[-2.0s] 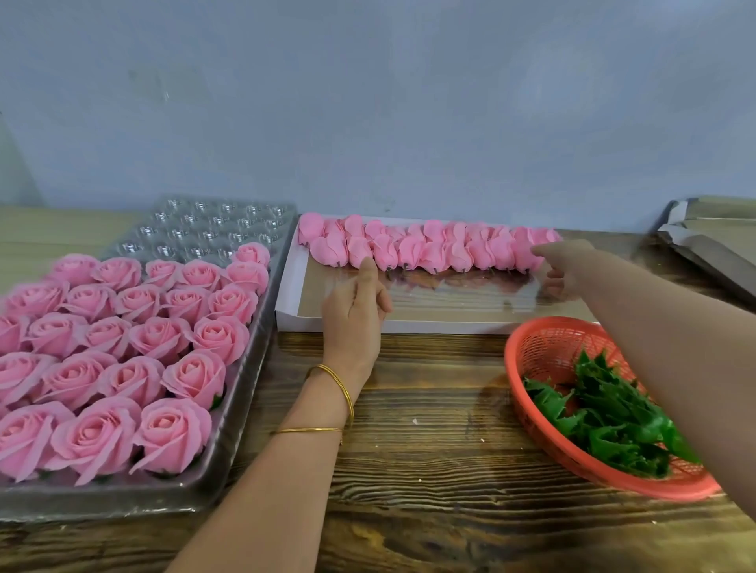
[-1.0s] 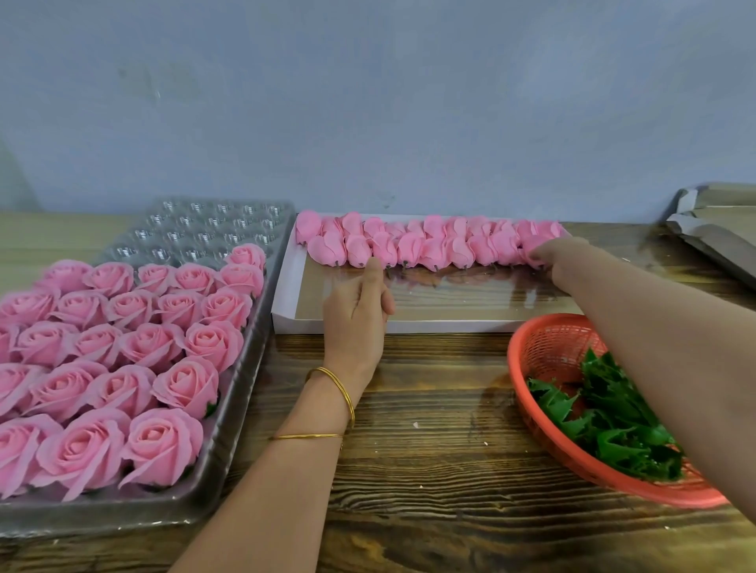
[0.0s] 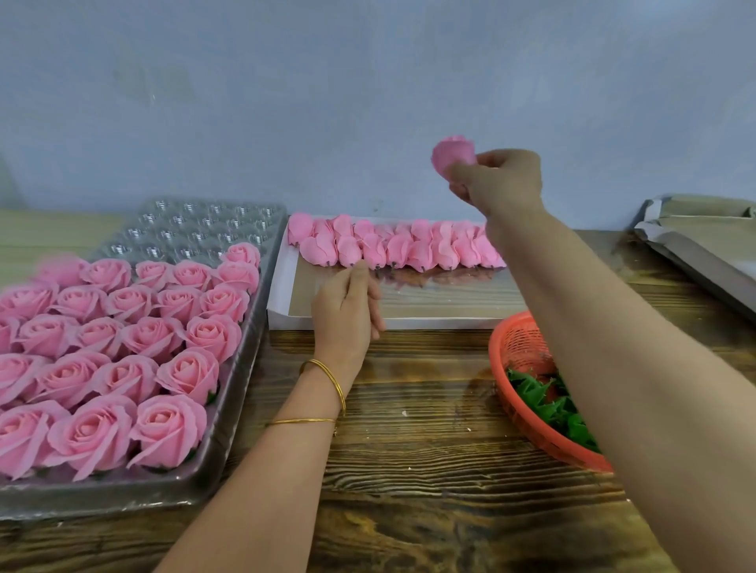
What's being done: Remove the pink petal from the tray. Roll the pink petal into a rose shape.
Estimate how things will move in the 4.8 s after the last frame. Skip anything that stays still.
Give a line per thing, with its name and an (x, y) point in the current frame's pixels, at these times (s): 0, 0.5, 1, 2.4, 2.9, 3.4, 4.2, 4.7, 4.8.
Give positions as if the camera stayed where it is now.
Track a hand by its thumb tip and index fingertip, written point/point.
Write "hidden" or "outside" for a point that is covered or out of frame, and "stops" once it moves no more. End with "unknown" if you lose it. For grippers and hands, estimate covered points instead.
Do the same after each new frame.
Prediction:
pink rose petal piece: (454, 157) (369, 254) (364, 275) (373, 289) (363, 285) (363, 285) (363, 291) stops
left hand: (357, 261)/(379, 296) (377, 255)/(391, 260) (403, 291)/(399, 274) (388, 260)/(395, 260) (385, 261)/(398, 265) (391, 268)/(400, 269) (395, 269)/(400, 280) (406, 291)/(395, 296) (410, 304)/(401, 301)
right hand: (444, 160)/(461, 180) (367, 268)/(371, 275) (362, 307)/(382, 279) (385, 288)/(389, 276) (359, 311)/(383, 272) (363, 308)/(381, 278) (384, 307)/(378, 292) (402, 300)/(389, 283) (405, 290)/(390, 278)

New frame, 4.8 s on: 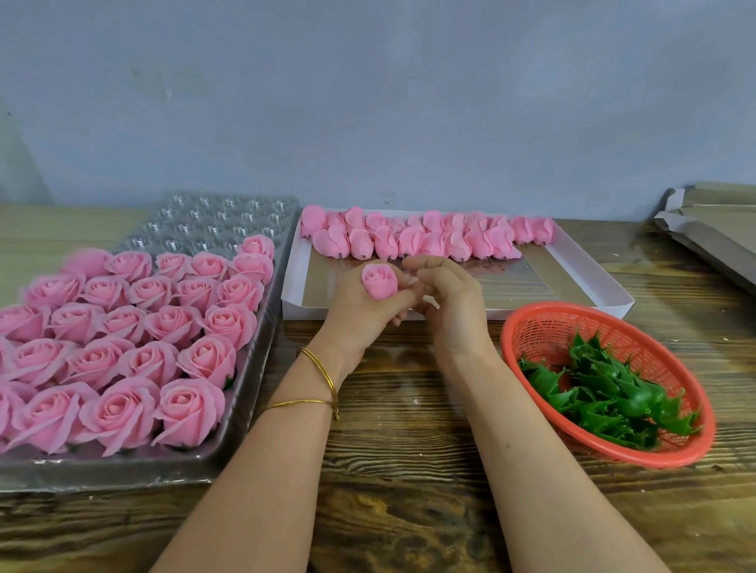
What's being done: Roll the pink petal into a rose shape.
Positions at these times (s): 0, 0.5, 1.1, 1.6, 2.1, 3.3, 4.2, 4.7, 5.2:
pink rose petal piece: (379, 281) (395, 292) (371, 277) (370, 274) (375, 276) (388, 281) (389, 281) (389, 278) (390, 286)
left hand: (422, 294)/(412, 291) (426, 308)/(428, 295) (411, 278)/(401, 275) (410, 263)/(398, 267) (415, 278)/(403, 268) (390, 282)/(407, 267) (394, 273)/(412, 265) (408, 275)/(410, 268) (403, 258)/(411, 266)
right hand: (416, 279)/(401, 268) (396, 285)/(399, 268) (407, 290)/(401, 276) (374, 319)/(386, 277) (376, 313)/(397, 261) (386, 312)/(381, 278) (383, 304)/(385, 269) (382, 311)/(384, 275) (400, 286)/(389, 273)

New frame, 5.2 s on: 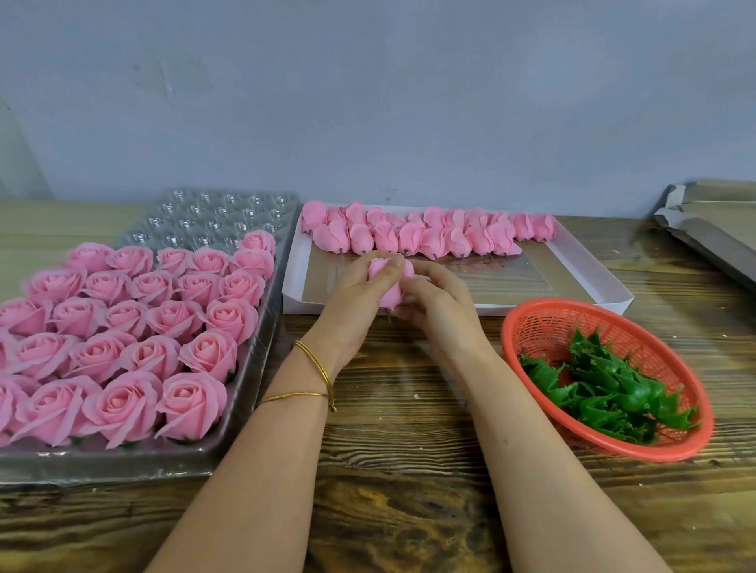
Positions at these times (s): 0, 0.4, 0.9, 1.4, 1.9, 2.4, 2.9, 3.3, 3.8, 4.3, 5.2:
pink rose petal piece: (391, 281) (385, 276) (377, 273) (379, 274) (394, 284) (380, 275) (375, 269) (373, 272) (371, 273) (370, 269) (369, 266)
left hand: (404, 253)/(412, 262) (406, 254)/(406, 260) (416, 258)/(415, 264) (416, 269)/(407, 269) (434, 284)/(425, 276) (414, 264)/(408, 265) (412, 261)/(406, 257) (414, 262)/(406, 261) (405, 251)/(398, 253) (407, 254)/(400, 258) (400, 254)/(395, 250)
right hand: (400, 281)/(390, 269) (374, 305)/(390, 267) (377, 311)/(383, 273) (376, 312)/(391, 262) (396, 271)/(406, 259) (407, 273)/(404, 269) (371, 309)/(394, 254) (368, 306)/(389, 260) (364, 312)/(388, 258) (371, 306)/(387, 254) (385, 296)/(393, 256)

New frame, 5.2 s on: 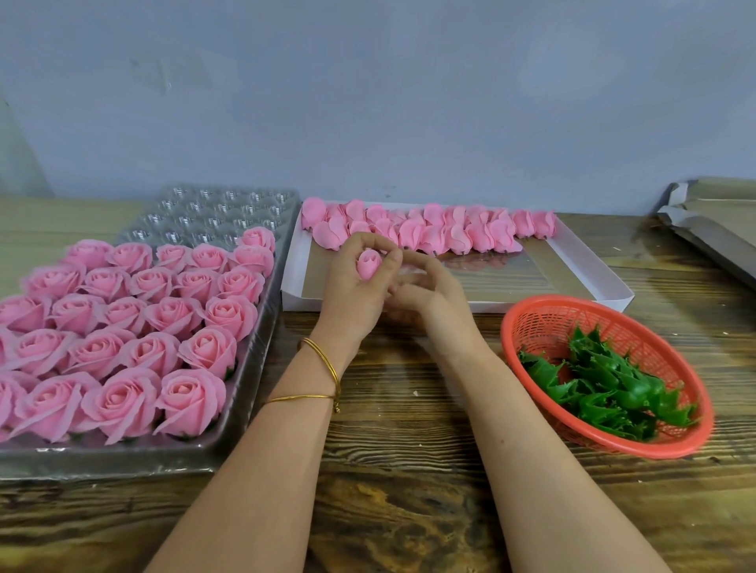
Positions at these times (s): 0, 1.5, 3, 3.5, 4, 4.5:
pink rose petal piece: (369, 263) (368, 265) (383, 274) (387, 285) (364, 265) (366, 265)
left hand: (400, 251)/(395, 247) (404, 251)/(391, 240) (414, 265)/(408, 253) (429, 278)/(419, 261) (395, 250)/(390, 245) (412, 257)/(394, 262)
right hand: (385, 293)/(393, 253) (369, 298)/(394, 255) (395, 265)/(393, 257) (386, 276)/(393, 260) (386, 297)/(386, 268) (366, 307)/(379, 282)

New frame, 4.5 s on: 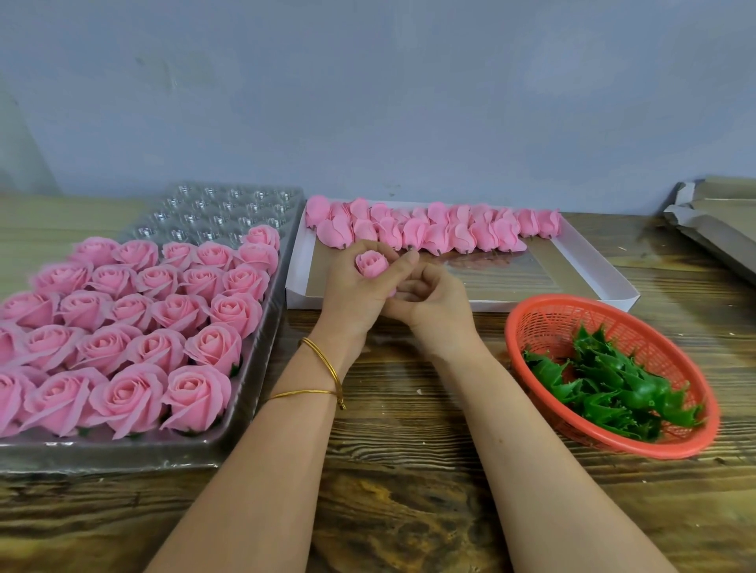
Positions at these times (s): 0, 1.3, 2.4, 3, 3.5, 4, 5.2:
pink rose petal piece: (371, 263) (375, 264) (386, 282) (369, 265) stops
left hand: (416, 255)/(398, 260) (414, 254)/(414, 265) (426, 271)/(431, 279) (400, 246)/(399, 269) (410, 245)/(418, 261) (400, 243)/(402, 265) (395, 242)/(408, 270)
right hand: (370, 305)/(384, 280) (378, 298)/(374, 267) (388, 275)/(396, 269) (397, 284)/(394, 271) (377, 301)/(381, 277) (372, 307)/(367, 278) (370, 304)/(382, 282)

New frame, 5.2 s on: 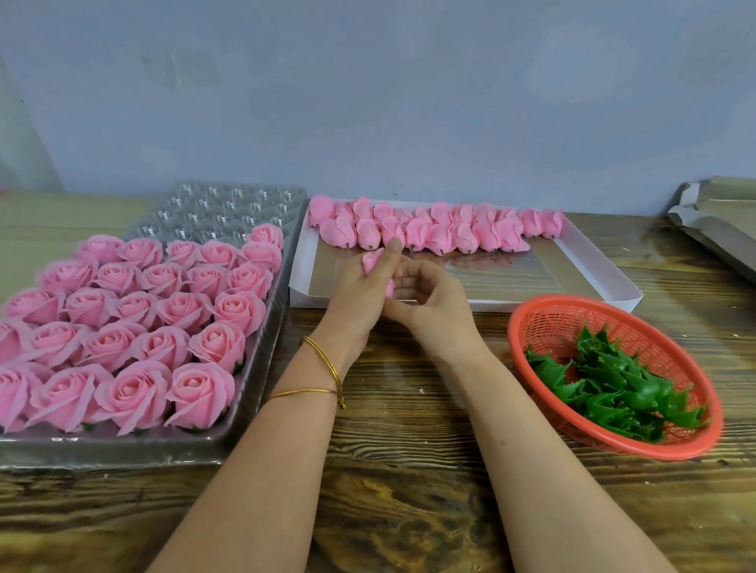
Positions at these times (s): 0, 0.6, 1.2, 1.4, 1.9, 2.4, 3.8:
left hand: (398, 241)/(410, 270) (407, 243)/(404, 274) (405, 245)/(409, 269) (411, 251)/(406, 279) (400, 239)/(398, 278) (414, 250)/(405, 285) (410, 245)/(404, 290)
right hand: (372, 303)/(385, 281) (376, 298)/(368, 277) (374, 302)/(375, 275) (376, 300)/(369, 272) (371, 306)/(380, 279) (378, 299)/(369, 270) (373, 305)/(373, 277)

